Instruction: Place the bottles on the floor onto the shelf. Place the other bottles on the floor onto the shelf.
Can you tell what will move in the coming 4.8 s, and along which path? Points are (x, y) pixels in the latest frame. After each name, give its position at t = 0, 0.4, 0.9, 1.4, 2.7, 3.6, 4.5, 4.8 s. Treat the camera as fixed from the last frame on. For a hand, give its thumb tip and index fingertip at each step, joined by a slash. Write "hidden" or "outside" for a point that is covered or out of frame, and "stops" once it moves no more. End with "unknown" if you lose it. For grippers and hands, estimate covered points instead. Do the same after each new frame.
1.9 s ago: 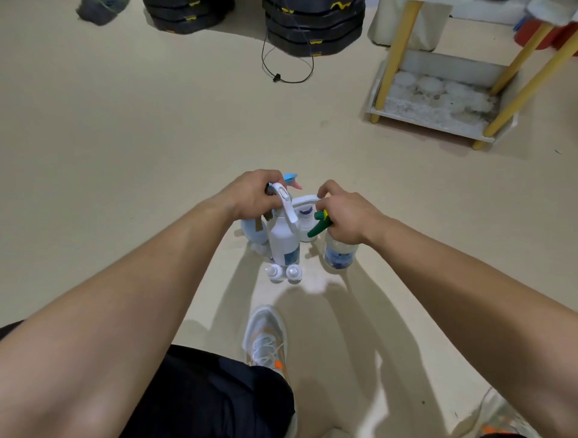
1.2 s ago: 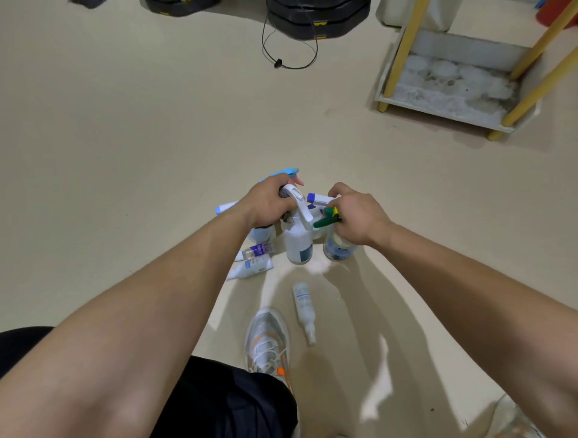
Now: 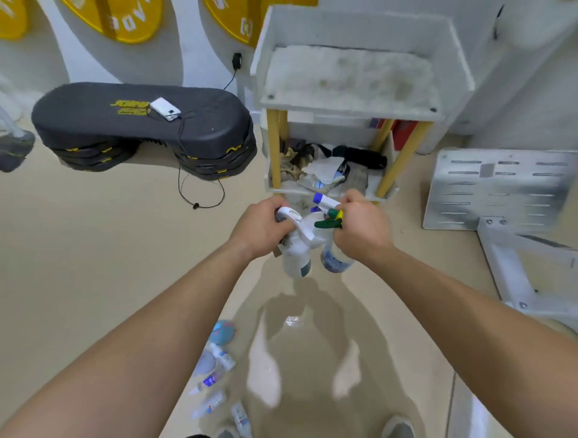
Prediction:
white spray bottle with white trigger: (295, 251) (291, 131) (305, 19) (292, 36) (286, 33) stops
white spray bottle with dark blue nozzle: (318, 221) (348, 93) outside (310, 24) hidden hidden hidden hidden
clear spray bottle with yellow-green trigger: (336, 253) (385, 131) (368, 5) (335, 36) stops
pale blue spray bottle with white trigger: (204, 363) (204, 363) (204, 363) (204, 363) (204, 363) (203, 354) (224, 330) (235, 322)
round blue spray bottle with pink trigger: (222, 332) (222, 332) (222, 332) (222, 332) (222, 332) (217, 339) (230, 334) (242, 328)
crumpled dark grey rag: (279, 247) hidden hidden hidden (79, 320) (178, 379) hidden hidden
left hand: (290, 219)/(288, 218) outside outside outside (92, 302)/(93, 305) (185, 357)/(176, 369) (198, 388)/(199, 375) (206, 381)/(205, 374)
right hand: (348, 224)/(339, 219) outside outside outside (146, 276)/(161, 237) (212, 330)/(216, 333) (216, 333)/(218, 332) (228, 328)/(230, 325)

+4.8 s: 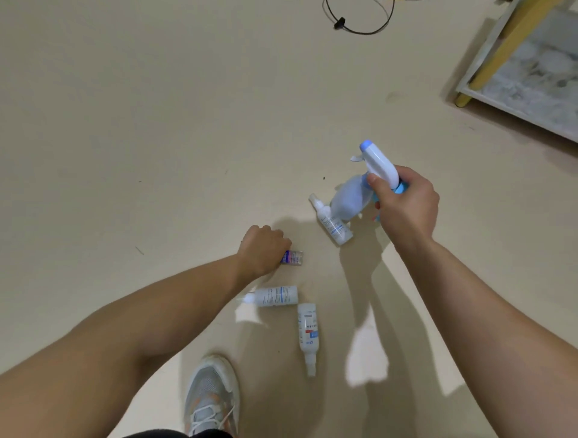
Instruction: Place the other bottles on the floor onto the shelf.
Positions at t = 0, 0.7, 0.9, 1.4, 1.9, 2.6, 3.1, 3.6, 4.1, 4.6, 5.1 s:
pale blue spray bottle with white trigger: (354, 194) (368, 216) (360, 236) (356, 276) (354, 274) (404, 197) hidden hidden hidden hidden hidden
round blue spray bottle with pink trigger: (393, 191) (406, 210) (396, 231) (397, 271) (391, 266) (460, 190) hidden hidden hidden hidden hidden
small clear bottle with purple label: (290, 257) (322, 262) (295, 268) (277, 338) (282, 338) (349, 222) hidden hidden hidden hidden hidden
small white bottle: (332, 223) (330, 235) (299, 246) (289, 300) (290, 292) (335, 175) hidden hidden hidden hidden hidden
small white bottle: (274, 296) (274, 296) (274, 296) (294, 311) (297, 312) (346, 195) hidden hidden hidden hidden hidden
left hand: (278, 256)/(278, 246) (306, 265)/(314, 251) (284, 285)/(285, 271) (264, 347)/(281, 333) (267, 342)/(281, 330) (355, 242)/(355, 225) unknown
right hand: (373, 175)/(374, 175) (390, 194)/(392, 196) (380, 218)/(382, 217) (377, 263)/(379, 263) (372, 258)/(376, 259) (456, 161)/(451, 170) unknown

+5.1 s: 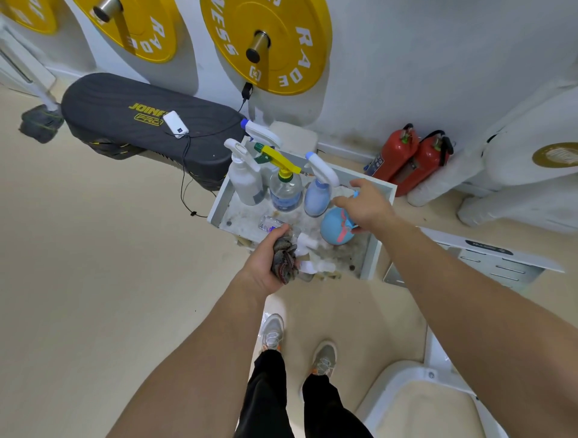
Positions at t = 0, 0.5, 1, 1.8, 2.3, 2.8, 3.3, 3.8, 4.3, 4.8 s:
small clear bottle with purple label: (272, 226) (267, 226) (267, 228) (277, 226) (274, 216) (268, 216) (265, 219) (260, 219) stops
small white bottle: (314, 266) (319, 259) (311, 237) (303, 236) (307, 241) (314, 242) stops
small white bottle: (308, 243) (303, 235) (290, 233) (283, 238) (282, 226) (274, 225) hidden hidden hidden hidden
crumpled dark grey rag: (284, 259) (286, 254) (277, 252) (266, 250) (262, 239) (258, 239) (255, 244) (254, 252) (254, 254) (244, 263)
left hand: (296, 227)/(302, 234) (287, 224)/(309, 228) (274, 221)/(294, 231) (275, 225)/(286, 235) (266, 216)/(290, 229) (262, 220)/(279, 226) (256, 224)/(269, 228) (254, 228)/(269, 234) (253, 231)/(268, 236) (249, 238)/(255, 248)
right hand: (338, 197)/(352, 182) (327, 271)/(330, 259) (303, 249)/(312, 233) (289, 244)/(307, 234) (295, 249)/(309, 235) (265, 236)/(263, 226) (267, 219)/(262, 207) (268, 226)/(265, 200) (278, 230)/(276, 208) (276, 224)/(275, 199)

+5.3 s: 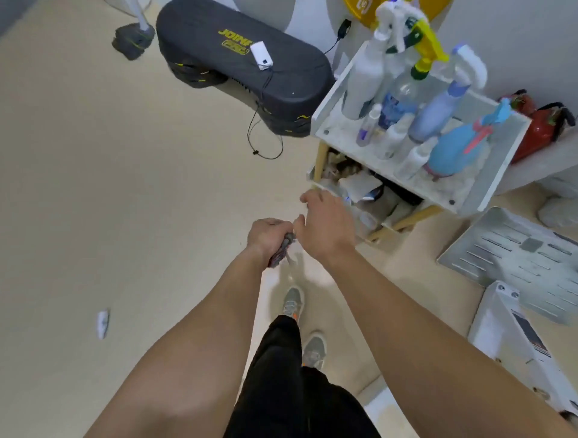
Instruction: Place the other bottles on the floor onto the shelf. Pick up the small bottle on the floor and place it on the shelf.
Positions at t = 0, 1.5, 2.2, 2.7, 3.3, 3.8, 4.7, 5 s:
small white bottle: (103, 323) (103, 323) (103, 323) (49, 329) outside outside (349, 171) (435, 175)
crumpled dark grey rag: (281, 250) (159, 344) (28, 353) outside outside outside (281, 177) (367, 169)
left hand: (292, 232)/(292, 237) (153, 341)/(159, 334) (29, 355)/(22, 355) (45, 337)/(44, 335) outside outside (314, 166)/(318, 164) (396, 162)/(397, 164)
right hand: (303, 212)/(303, 194) (162, 323)/(160, 308) (33, 331)/(30, 323) (54, 324)/(46, 325) outside outside (312, 182)/(339, 175) (412, 180)/(436, 176)

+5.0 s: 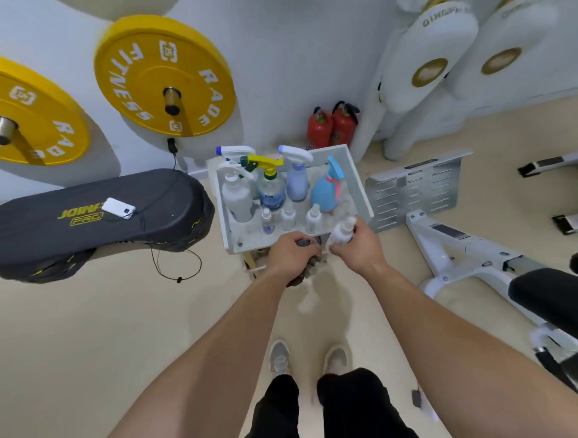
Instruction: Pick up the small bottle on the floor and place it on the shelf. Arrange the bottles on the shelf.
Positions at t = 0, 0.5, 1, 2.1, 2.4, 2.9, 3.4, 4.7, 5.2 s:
white spray bottle with dark blue nozzle: (242, 164) (242, 164) (242, 164) (239, 161) (238, 163) (234, 165) stops
clear spray bottle with yellow-green trigger: (270, 187) (270, 187) (270, 187) (270, 187) (270, 187) (270, 187) (270, 187) (271, 168) (267, 163)
small white bottle: (341, 233) (336, 216) (329, 210) stops
crumpled dark grey rag: (304, 266) (327, 247) (318, 251) (224, 194) (219, 189) (221, 184) (223, 179) hidden hidden
left hand: (316, 248)/(318, 248) (327, 229)/(324, 231) (320, 236)/(322, 239) (231, 145)/(223, 178) (231, 165)/(219, 178) (231, 172)/(227, 172) (238, 172)/(228, 174) (221, 156)/(214, 150) (216, 153)/(210, 145)
right hand: (334, 248)/(343, 234) (335, 220)/(336, 212) (333, 226)/(335, 210) (235, 154)/(235, 149) (240, 154)/(233, 152) (237, 155)/(226, 156) (235, 157)/(221, 160) (274, 143)/(270, 145) (273, 144)/(266, 146)

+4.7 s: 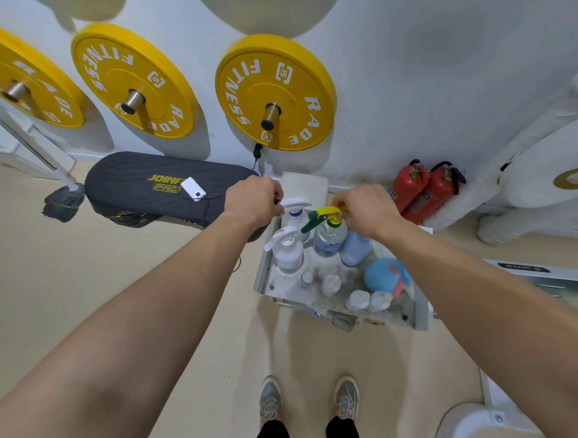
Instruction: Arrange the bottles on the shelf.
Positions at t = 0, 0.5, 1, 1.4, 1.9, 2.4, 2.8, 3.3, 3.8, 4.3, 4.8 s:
white spray bottle with dark blue nozzle: (296, 218) (294, 216) (304, 231) (303, 231) (303, 231) (303, 231) (296, 213) stops
pale blue spray bottle with white trigger: (356, 247) (356, 247) (353, 249) (355, 256) (336, 262) (322, 263) (322, 264) (327, 264) (326, 261) (337, 266) (329, 263)
round blue spray bottle with pink trigger: (385, 275) (385, 275) (385, 275) (385, 275) (385, 275) (385, 275) (385, 275) (385, 275) (385, 275) (381, 275) (368, 242)
left hand: (283, 204)/(280, 195) (279, 201)/(278, 189) (313, 206)/(311, 199) (315, 211)/(313, 198) (318, 212)/(314, 197) (319, 213)/(315, 203) (294, 209)/(283, 210) (275, 239)/(270, 239) (276, 246)/(267, 238) (334, 249)/(331, 241) (315, 244)/(314, 237)
right hand: (344, 211)/(339, 211) (343, 211)/(335, 211) (352, 220)/(359, 204) (364, 244)/(363, 231) (346, 249)/(324, 244) (334, 251)/(311, 249) (335, 253)/(310, 247) (334, 250)/(323, 246) (333, 258)/(323, 238) (419, 274)/(387, 261) (388, 229)/(376, 228)

